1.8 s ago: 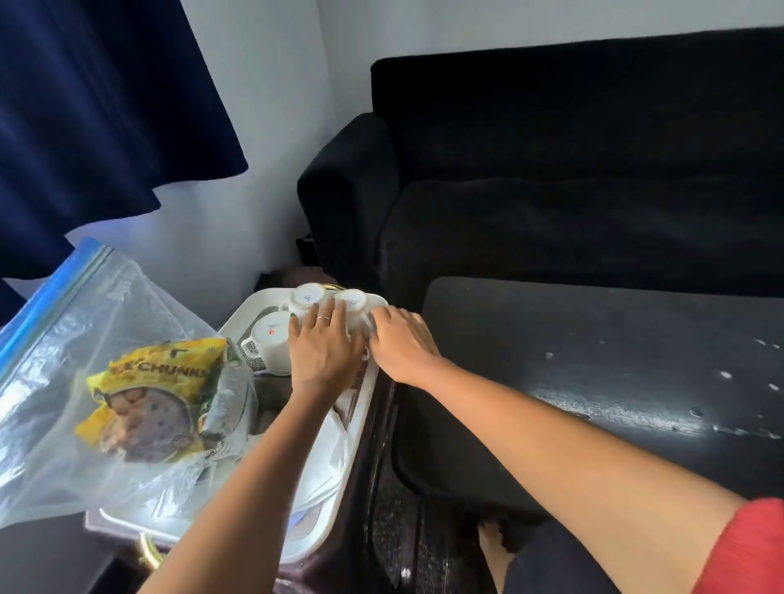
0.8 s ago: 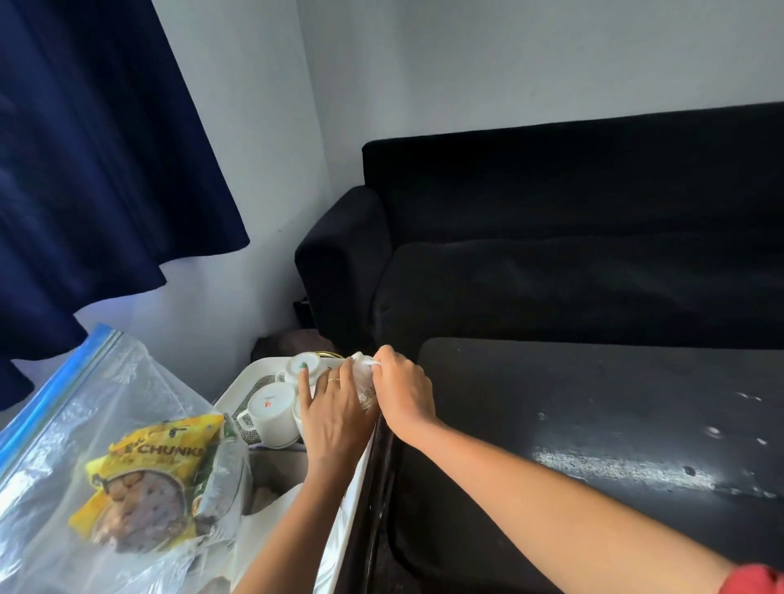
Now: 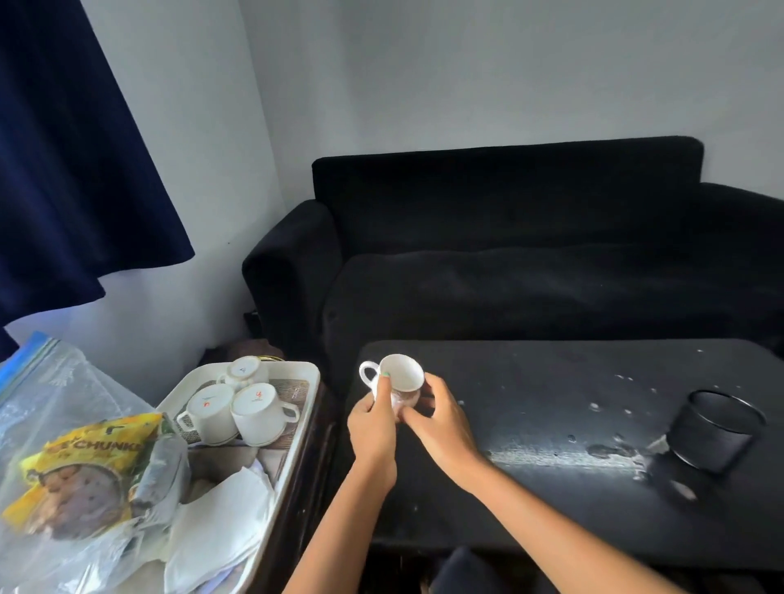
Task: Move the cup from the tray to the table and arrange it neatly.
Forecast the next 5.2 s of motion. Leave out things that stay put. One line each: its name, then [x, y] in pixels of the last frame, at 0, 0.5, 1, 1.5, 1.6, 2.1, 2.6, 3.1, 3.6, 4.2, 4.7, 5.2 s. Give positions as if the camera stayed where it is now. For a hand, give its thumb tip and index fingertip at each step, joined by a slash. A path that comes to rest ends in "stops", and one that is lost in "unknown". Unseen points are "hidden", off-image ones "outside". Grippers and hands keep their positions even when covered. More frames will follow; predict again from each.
white teacup with gold pattern: [399, 381] [463, 427] [474, 438] [470, 440] stops
white teacup with gold pattern: [246, 372] [246, 372] [246, 372] [246, 372] [246, 372] [246, 372] [246, 372] [249, 368] [251, 363] [300, 319] [418, 371] [508, 404]
left hand: [387, 378]/[405, 391] [455, 433]/[465, 437] [473, 472]/[475, 457] [470, 476]/[470, 450] [471, 472]/[473, 452] [448, 462]/[446, 446] [290, 396]/[287, 381] [255, 366]/[239, 347] [267, 363]/[235, 357] [294, 300]/[275, 320] [413, 358]/[410, 379] [482, 391]/[502, 408]
right hand: [399, 405]/[409, 374] [449, 448]/[467, 423] [458, 455]/[475, 431] [456, 460]/[469, 432] [461, 450]/[463, 443] [509, 459]/[500, 433] [352, 399]/[345, 383] [255, 393]/[259, 377] [257, 389]/[267, 372] [307, 349]/[327, 332] [428, 361]/[416, 380] [511, 395]/[500, 407]

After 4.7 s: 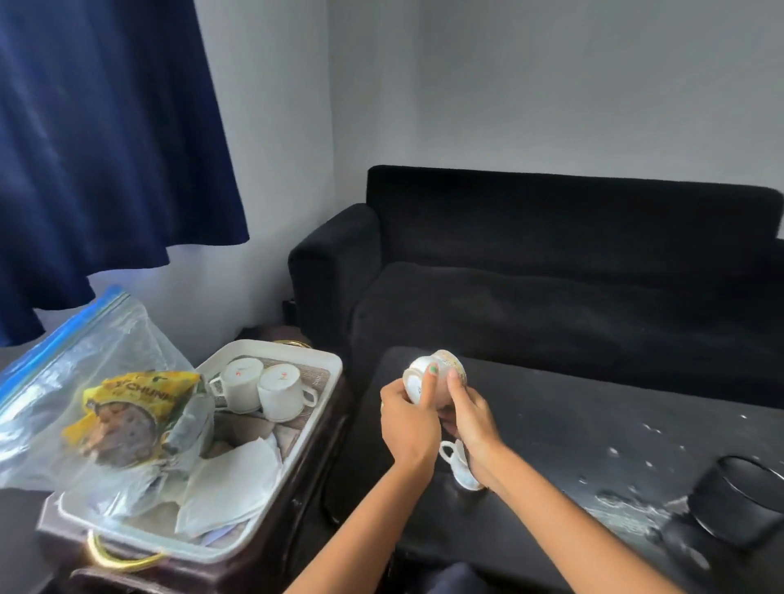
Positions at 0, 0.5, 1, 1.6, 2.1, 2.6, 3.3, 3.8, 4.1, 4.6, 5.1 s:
white teacup with gold pattern: [434, 378] [518, 427] [536, 463] [527, 479] [522, 470] stops
plain white mug: [282, 392] [282, 392] [282, 392] [282, 392] [282, 392] [282, 392] [282, 392] [282, 392] [282, 392] [276, 403] [296, 404]
left hand: [431, 364]/[425, 386] [493, 409]/[512, 430] [518, 490]/[511, 463] [495, 503]/[467, 454] [500, 499]/[461, 454] [496, 496]/[448, 461] [386, 432]/[354, 398] [282, 432]/[249, 402] [275, 444]/[257, 417] [286, 439]/[254, 408] [321, 416]/[275, 374]
right hand: [445, 371]/[431, 388] [521, 418]/[510, 429] [518, 479]/[544, 448] [510, 495]/[535, 465] [503, 481]/[531, 453] [517, 498]/[558, 454] [431, 457]/[457, 410] [300, 420]/[315, 384] [300, 408]/[314, 386] [299, 397]/[305, 399] [312, 375]/[318, 385]

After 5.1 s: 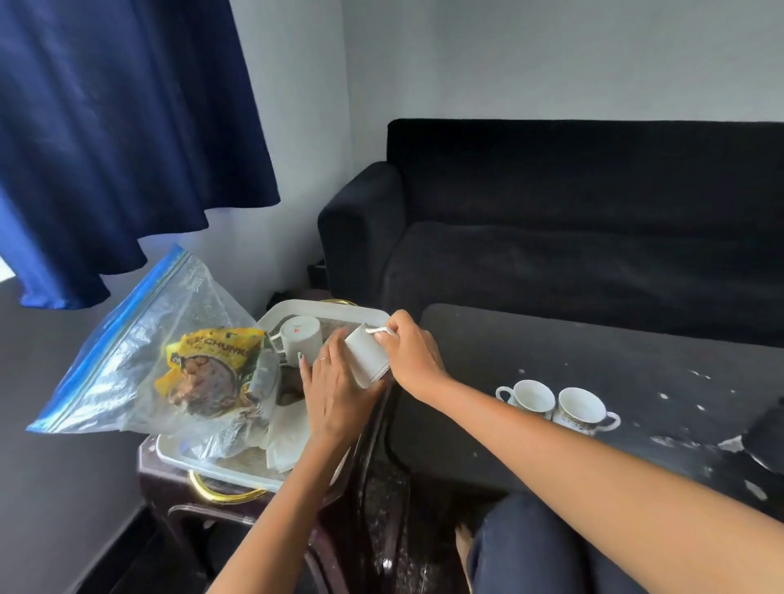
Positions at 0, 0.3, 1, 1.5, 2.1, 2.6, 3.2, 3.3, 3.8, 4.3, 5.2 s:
plain white mug: [365, 355] [409, 357] [439, 370] [517, 415] [543, 437] [536, 433] [541, 447] stops
plain white mug: [301, 339] [301, 339] [301, 339] [301, 339] [301, 339] [301, 339] [301, 339] [301, 339] [301, 339] [301, 341] [417, 348]
left hand: [392, 365]/[342, 327] [433, 352]/[387, 342] [444, 354]/[442, 381] [524, 433]/[538, 438] [556, 452]/[565, 465] [550, 447]/[533, 447] [511, 440]/[512, 417] [485, 425]/[483, 401] [357, 393]/[329, 368] [359, 404]/[328, 381] [414, 382]/[413, 381]
right hand: [380, 327]/[387, 336] [424, 310]/[421, 321] [432, 389]/[454, 344] [513, 428]/[521, 394] [557, 417]/[551, 430] [560, 413]/[550, 428] [558, 436]/[548, 427] [545, 427]/[533, 421] [353, 341]/[349, 329] [293, 350]/[307, 317] [407, 358]/[441, 331]

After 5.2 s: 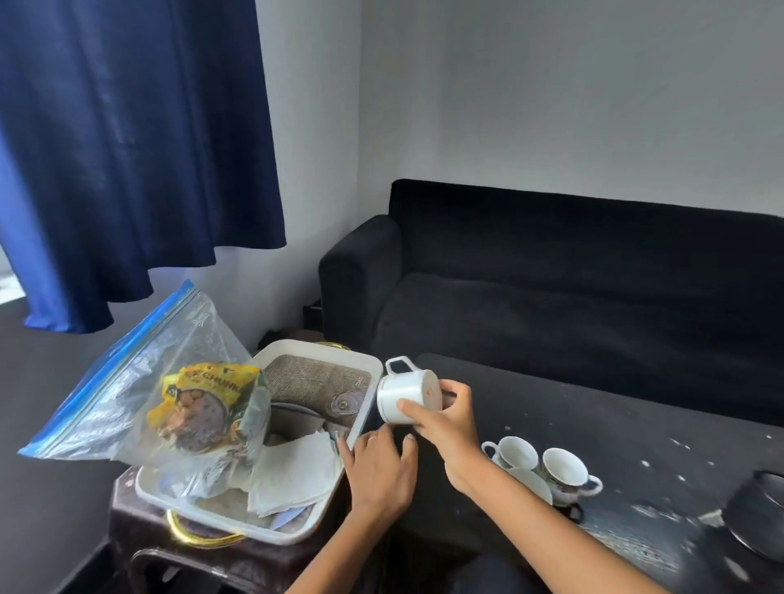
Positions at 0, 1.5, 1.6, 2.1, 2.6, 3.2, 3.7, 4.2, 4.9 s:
white teacup with gold pattern: [516, 456] [516, 456] [516, 456] [516, 456] [516, 456] [516, 456] [516, 456] [516, 456] [513, 436]
plain white mug: [408, 397] [501, 457] [522, 466] [588, 514] [565, 518] [565, 518] [567, 529] stops
left hand: [404, 431]/[401, 431] [520, 492]/[528, 449] [550, 508]/[550, 459] [597, 569]/[618, 527] [588, 569]/[600, 537] [599, 555]/[590, 546] [525, 468]/[520, 447] [514, 471]/[517, 458] [501, 443]/[516, 441]
right hand: [398, 407]/[432, 382] [493, 479]/[501, 420] [512, 486]/[522, 428] [589, 526]/[596, 495] [566, 516]/[576, 498] [576, 521]/[590, 476] [532, 451]/[532, 424] [523, 455]/[523, 433] [516, 436]/[518, 412]

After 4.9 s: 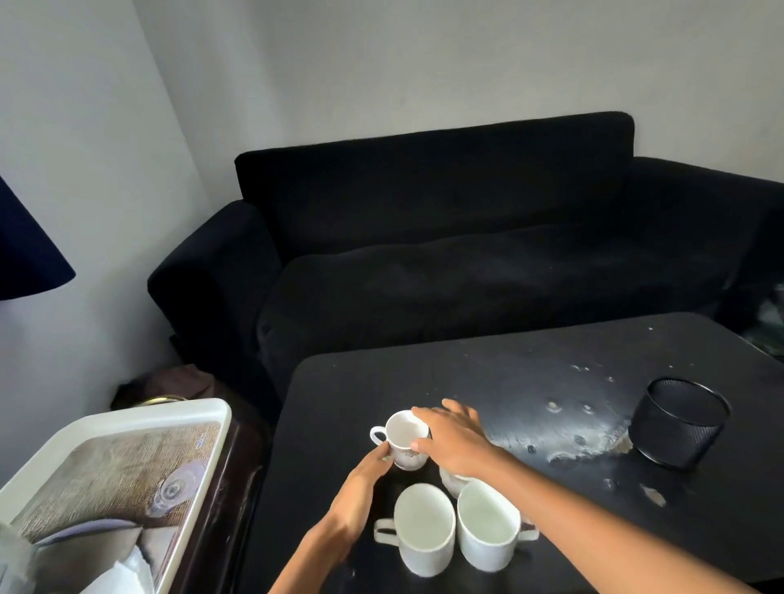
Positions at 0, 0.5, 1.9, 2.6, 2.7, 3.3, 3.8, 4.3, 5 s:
white teacup with gold pattern: [407, 438] [401, 389] [402, 375] stops
white teacup with gold pattern: [454, 481] [454, 481] [470, 465] [469, 452] [470, 451] [463, 412] [444, 375] [444, 374] [439, 370]
left hand: [391, 458]/[411, 443] [401, 425]/[385, 386] [443, 434]/[442, 454] [443, 411]/[451, 437] [445, 409]/[452, 432] [444, 384]/[453, 395] [429, 360]/[452, 362] [393, 403]/[383, 396] [410, 387]/[384, 380]
right hand: [410, 437]/[410, 403] [405, 386]/[408, 359] [482, 466]/[473, 447] [470, 459]/[481, 438] [472, 451]/[484, 437] [466, 410]/[471, 393] [444, 383]/[451, 358] [440, 398]/[472, 365] [438, 391]/[462, 365]

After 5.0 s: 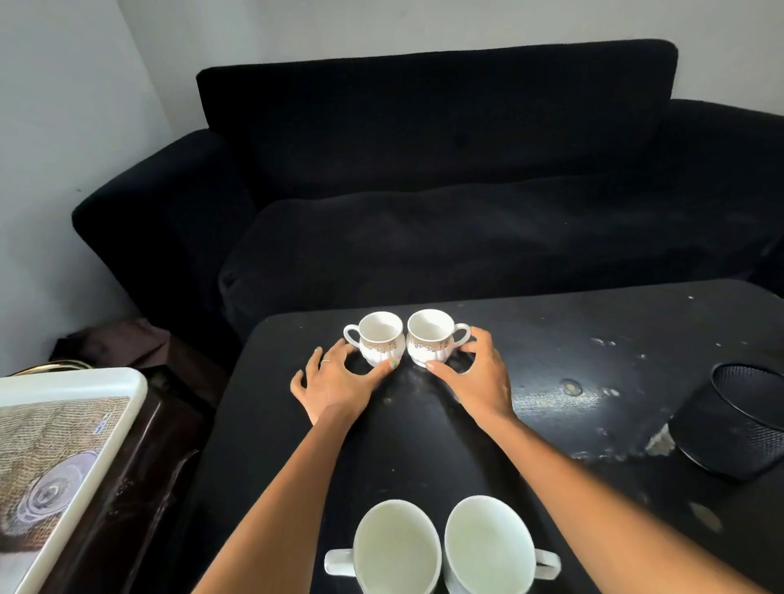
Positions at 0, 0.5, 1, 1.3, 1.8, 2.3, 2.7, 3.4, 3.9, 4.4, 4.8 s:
plain white mug: [397, 551] [397, 551] [397, 551] [397, 551] [391, 541] [374, 481] [368, 422] [370, 374] [369, 382] stops
plain white mug: [489, 549] [489, 549] [489, 549] [489, 549] [489, 549] [489, 549] [489, 549] [489, 549] [489, 549] [488, 570] [485, 553]
left hand: [392, 358]/[360, 347] [376, 373]/[337, 350] [279, 515]/[287, 485] [328, 580]/[323, 544] outside/[377, 546] [394, 515]/[334, 464] [417, 500]/[328, 420] [409, 430]/[343, 371] [402, 510]/[352, 445] outside/[418, 528] outside/[454, 535]
right hand: [427, 365]/[460, 333] [437, 380]/[478, 345] [483, 455]/[489, 436] outside/[425, 470] [380, 577]/[408, 468] [364, 492]/[384, 407] [362, 437]/[379, 367] [362, 382]/[384, 337] [434, 438]/[445, 401] [490, 577]/[533, 486] [465, 585]/[551, 510]

